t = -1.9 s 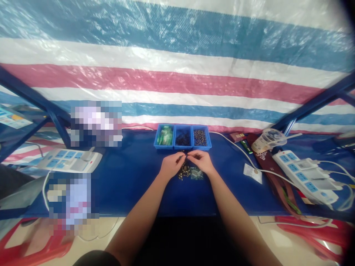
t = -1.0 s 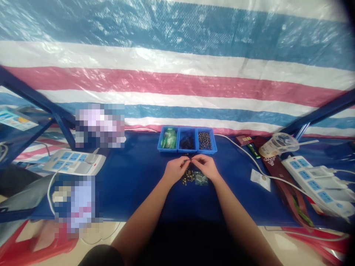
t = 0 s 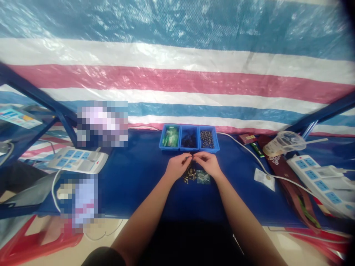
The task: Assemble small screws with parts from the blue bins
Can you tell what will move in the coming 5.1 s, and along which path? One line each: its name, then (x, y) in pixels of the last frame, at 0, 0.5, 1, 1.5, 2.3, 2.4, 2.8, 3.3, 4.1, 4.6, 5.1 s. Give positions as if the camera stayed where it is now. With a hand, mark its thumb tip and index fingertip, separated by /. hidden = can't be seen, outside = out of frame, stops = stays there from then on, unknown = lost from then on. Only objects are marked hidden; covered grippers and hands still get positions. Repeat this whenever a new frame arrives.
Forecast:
left hand: (190, 159)/(191, 156) (189, 160)/(190, 158) (186, 158)/(188, 156) (188, 158)/(188, 158) (187, 159)/(188, 160) (187, 159)/(188, 160) (188, 159)/(187, 152) (187, 157)/(185, 159) (187, 160)/(186, 159) (188, 160)/(186, 155) (189, 159)/(186, 151)
right hand: (195, 159)/(194, 156) (195, 160)/(194, 156) (195, 151)/(195, 148) (193, 161)/(190, 155) (191, 162)/(190, 156) (190, 163)/(192, 159) (194, 160)/(195, 158) (197, 158)/(198, 156) stops

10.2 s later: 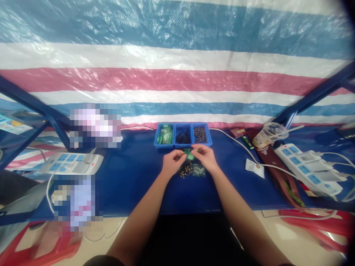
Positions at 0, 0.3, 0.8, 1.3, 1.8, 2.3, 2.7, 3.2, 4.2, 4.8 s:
small green plastic bag: (189, 154) (187, 149) (189, 153) (188, 151) (186, 150) (166, 138) (166, 135) (166, 134) (166, 133) (165, 136)
left hand: (186, 156)/(184, 155) (183, 153)/(181, 153) (182, 156)/(182, 153) (183, 156)/(182, 154) (183, 156)/(183, 154) (169, 145)/(161, 138) (169, 143)/(171, 136) (169, 141)/(170, 137) (174, 141)/(175, 139) (188, 156)/(189, 155)
right hand: (193, 152)/(192, 146) (193, 150)/(194, 150) (194, 152)/(195, 147) (195, 150)/(194, 150) (192, 153)/(193, 151) (194, 148)/(192, 145) (194, 150)/(191, 150) (192, 151)/(190, 151) (192, 152)/(190, 152) (194, 157)/(190, 155)

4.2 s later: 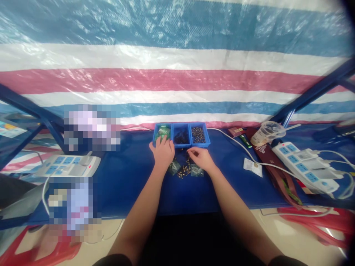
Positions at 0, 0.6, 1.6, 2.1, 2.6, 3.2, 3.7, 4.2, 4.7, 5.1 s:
left hand: (172, 142)/(172, 140) (186, 157)/(187, 156) (185, 157)/(185, 157) (186, 156)/(186, 155) (184, 154)/(185, 150) (184, 154)/(186, 149) (183, 153)/(186, 151) stops

